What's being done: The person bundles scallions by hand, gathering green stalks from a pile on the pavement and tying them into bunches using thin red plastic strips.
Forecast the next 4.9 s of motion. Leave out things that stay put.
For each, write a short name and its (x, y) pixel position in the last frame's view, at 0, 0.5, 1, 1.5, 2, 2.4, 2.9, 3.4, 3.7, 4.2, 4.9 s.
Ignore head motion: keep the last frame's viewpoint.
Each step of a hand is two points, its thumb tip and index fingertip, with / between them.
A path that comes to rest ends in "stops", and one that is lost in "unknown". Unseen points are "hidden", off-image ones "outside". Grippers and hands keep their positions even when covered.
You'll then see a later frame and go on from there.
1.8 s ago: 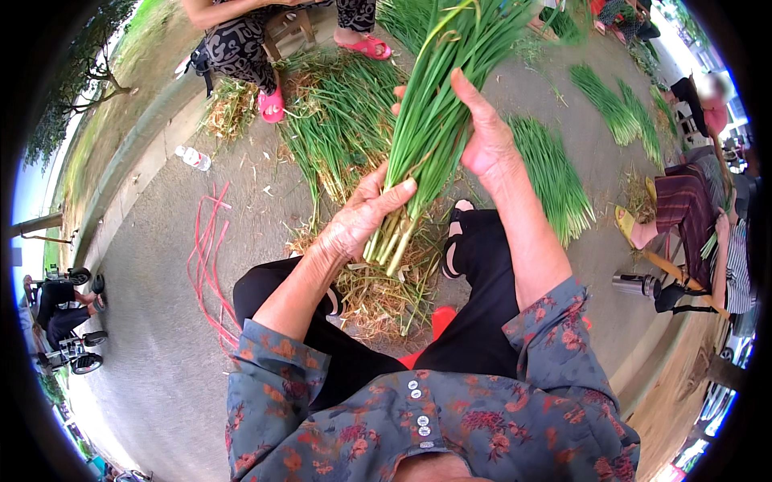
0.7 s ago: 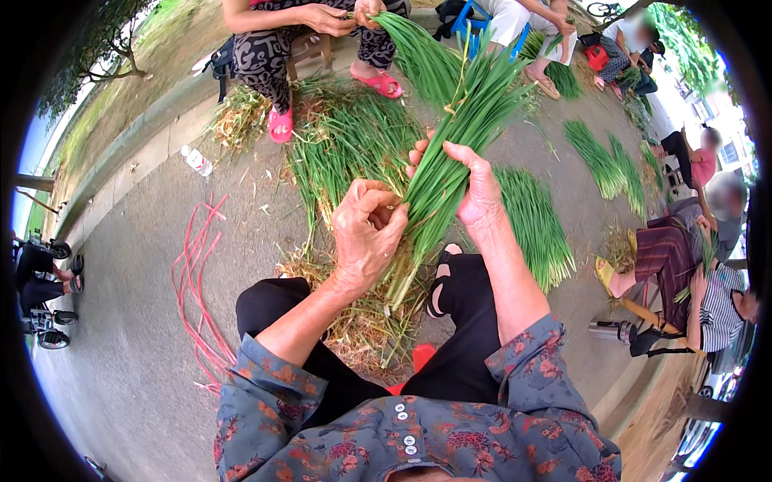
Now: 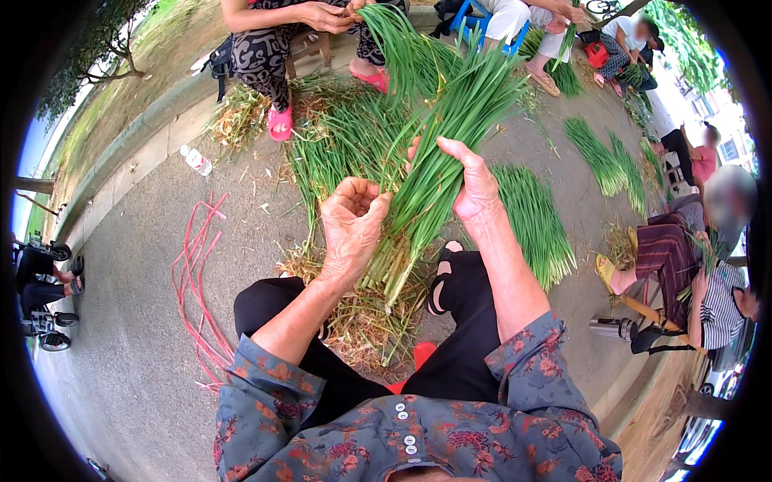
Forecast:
bunch of green scallions: (444, 166) (442, 163) (438, 169) (443, 179) (451, 179) (450, 178) (477, 176) (486, 169) (478, 169) (496, 151) (488, 161)
left hand: (387, 197)/(378, 194) (403, 200)/(396, 203) (396, 201)/(391, 202) (392, 196)/(389, 204) (395, 232)/(416, 213) (397, 226)/(399, 216) (377, 265)/(373, 258) (378, 250)/(382, 246) (401, 247)/(404, 239) (415, 219)/(414, 212) (391, 260)/(385, 263)
right hand: (444, 138)/(422, 138) (448, 135)/(424, 134) (448, 134)/(421, 134) (460, 132)/(444, 136) (464, 130)/(448, 138) (454, 134)/(447, 142) (493, 128)/(490, 133) (512, 124)/(507, 128) (501, 123)/(497, 125) (498, 118)/(488, 127) (509, 122)/(504, 125)

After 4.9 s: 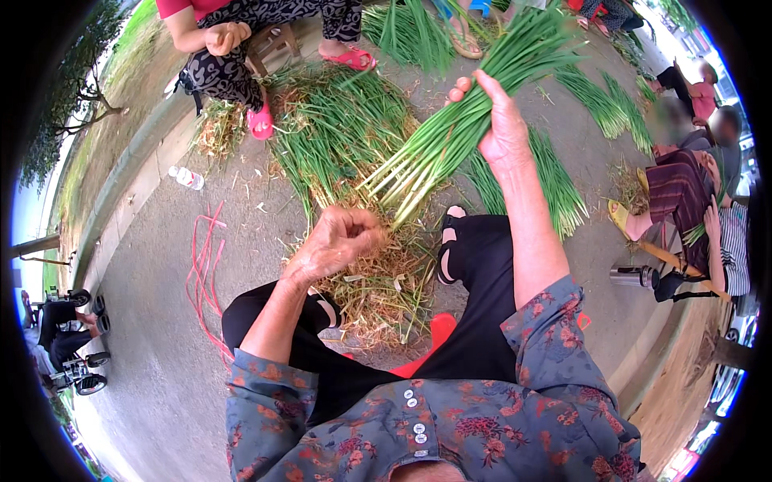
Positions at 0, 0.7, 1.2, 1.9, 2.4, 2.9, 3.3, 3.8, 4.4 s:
bunch of green scallions: (464, 118) (450, 122) (446, 122) (479, 116) (497, 107) (484, 110) (475, 110) (490, 125) (493, 137)
left hand: (381, 238)/(376, 243) (387, 197)/(389, 183) (378, 196)/(375, 193) (372, 265)/(371, 260) (373, 296)/(374, 295) (395, 213)/(372, 200) (379, 204)/(374, 220) (393, 275)/(395, 261) (399, 262)/(393, 252)
right hand: (479, 72)/(476, 77) (471, 68)/(464, 73) (469, 68)/(465, 76) (500, 69)/(492, 77) (533, 74)/(520, 78) (525, 70)/(508, 74) (510, 67)/(500, 74) (522, 70)/(511, 73) (525, 78)/(506, 74)

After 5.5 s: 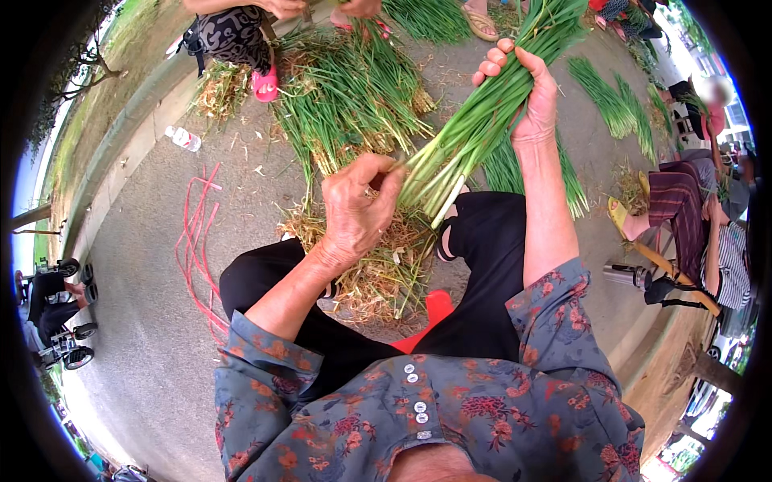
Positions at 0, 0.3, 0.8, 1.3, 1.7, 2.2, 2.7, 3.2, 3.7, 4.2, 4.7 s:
bunch of green scallions: (492, 108) (487, 104) (461, 112) (455, 111) (459, 116) (455, 115) (452, 115) (456, 114) (463, 112) (475, 107) (428, 127)
left hand: (399, 172)/(394, 167) (348, 141)/(354, 150) (414, 172)/(410, 144) (397, 162)/(410, 172) (403, 169)/(415, 170) (393, 159)/(395, 163) (396, 164)/(393, 150) (394, 181)/(390, 161) (386, 192)/(385, 178) (338, 165)/(333, 165) (406, 154)/(415, 143)
right hand: (524, 50)/(513, 50) (521, 46)/(510, 49) (482, 50)/(461, 58) (468, 57)/(444, 57) (466, 60)/(451, 64) (466, 58)/(451, 61) (467, 57)/(452, 60) (471, 54)/(453, 62) (486, 52)/(472, 52) (500, 51)/(482, 55) (420, 73)/(405, 76)

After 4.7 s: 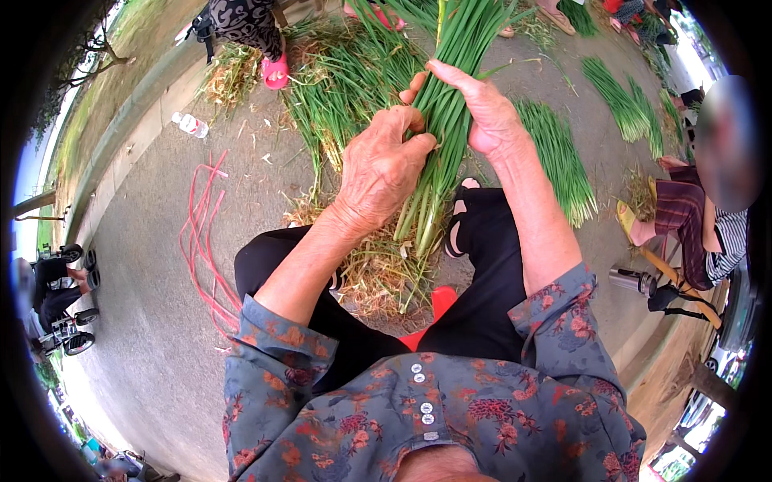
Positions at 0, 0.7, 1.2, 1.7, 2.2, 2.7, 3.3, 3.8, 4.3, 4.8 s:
bunch of green scallions: (444, 120) (481, 108) (469, 113) (440, 126) (438, 126) (440, 131) (431, 143) (492, 116) (499, 97) (494, 91)
left hand: (420, 147)/(430, 136) (377, 155)/(368, 154) (398, 148)/(391, 139) (414, 139)/(404, 125) (399, 127)/(393, 128) (328, 93)/(340, 99) (302, 72)/(315, 70) (304, 103)/(309, 115) (402, 227)/(390, 207) (380, 207)/(390, 186)
right hand: (437, 64)/(421, 67) (493, 50)/(474, 58) (474, 57)/(451, 66) (435, 65)/(413, 69) (436, 64)/(412, 76) (425, 90)/(413, 87) (410, 123)/(402, 100) (500, 64)/(484, 55) (501, 66)/(486, 57) (491, 66)/(479, 57)

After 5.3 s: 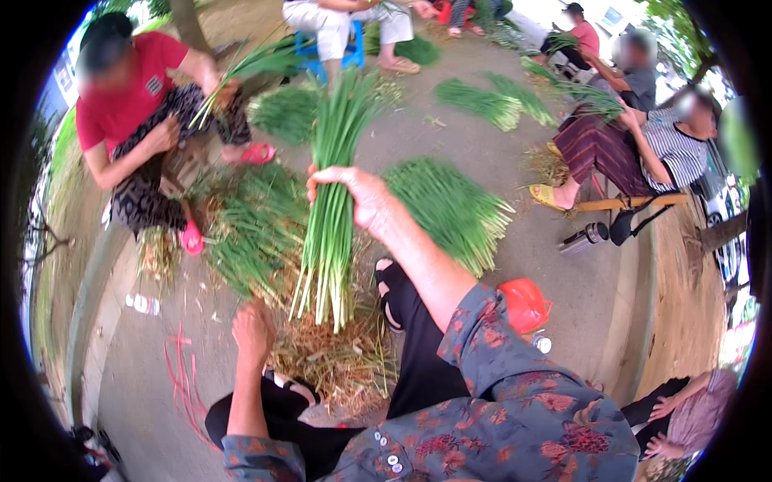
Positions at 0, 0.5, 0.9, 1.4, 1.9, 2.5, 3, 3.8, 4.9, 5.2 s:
bunch of green scallions: (332, 199) (297, 213) (268, 249) (284, 258) (300, 238) (306, 234) (310, 232) (306, 235) (333, 200) (351, 192)
left hand: (268, 311)/(260, 304) (339, 285)/(294, 256) (298, 288)/(306, 272) (322, 318)/(327, 298) (250, 269)/(274, 264) (289, 290)/(279, 274) (281, 293)/(284, 284) (285, 290)/(287, 280) (229, 281)/(238, 279) (205, 297)/(212, 303)
right hand: (318, 176)/(314, 169) (276, 214)/(285, 210) (270, 204)/(259, 223) (272, 213)/(248, 242) (290, 193)/(281, 201) (300, 186)/(287, 189) (311, 177)/(298, 183) (306, 181)/(295, 189) (343, 148)/(341, 156) (375, 134)/(373, 141)

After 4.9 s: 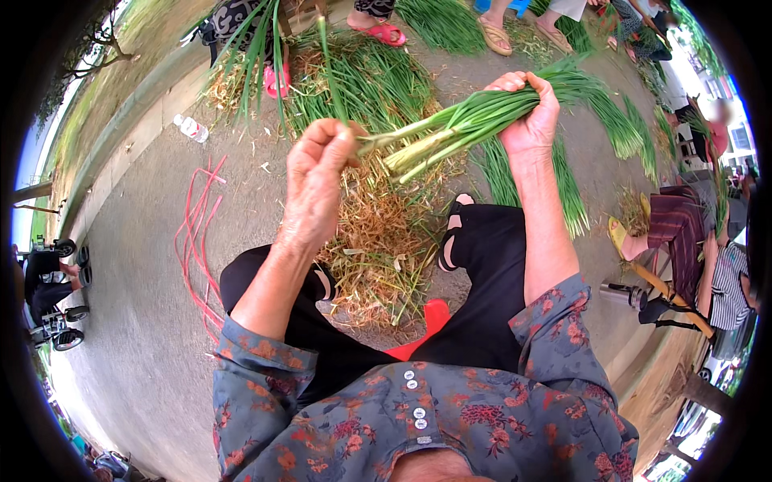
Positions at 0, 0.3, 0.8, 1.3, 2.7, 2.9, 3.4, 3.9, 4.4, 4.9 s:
bunch of green scallions: (495, 113) (513, 117) (517, 124) (504, 107) (457, 124) (460, 122) (464, 119) (463, 119) (480, 111) (476, 111)
left hand: (351, 128)/(359, 132) (297, 135)/(301, 146) (410, 186)/(410, 164) (361, 147)/(364, 155) (387, 149)/(383, 143) (364, 135)/(360, 138) (378, 151)/(372, 140) (373, 138)/(373, 141) (339, 130)/(343, 133) (389, 169)/(393, 158)
right hand: (533, 74)/(528, 80) (567, 84)/(562, 88) (566, 84)/(559, 86) (551, 78)/(542, 80) (480, 71)/(476, 76) (487, 68)/(483, 75) (495, 68)/(491, 75) (491, 68)/(489, 74) (516, 71)/(512, 78) (508, 73)/(503, 80)

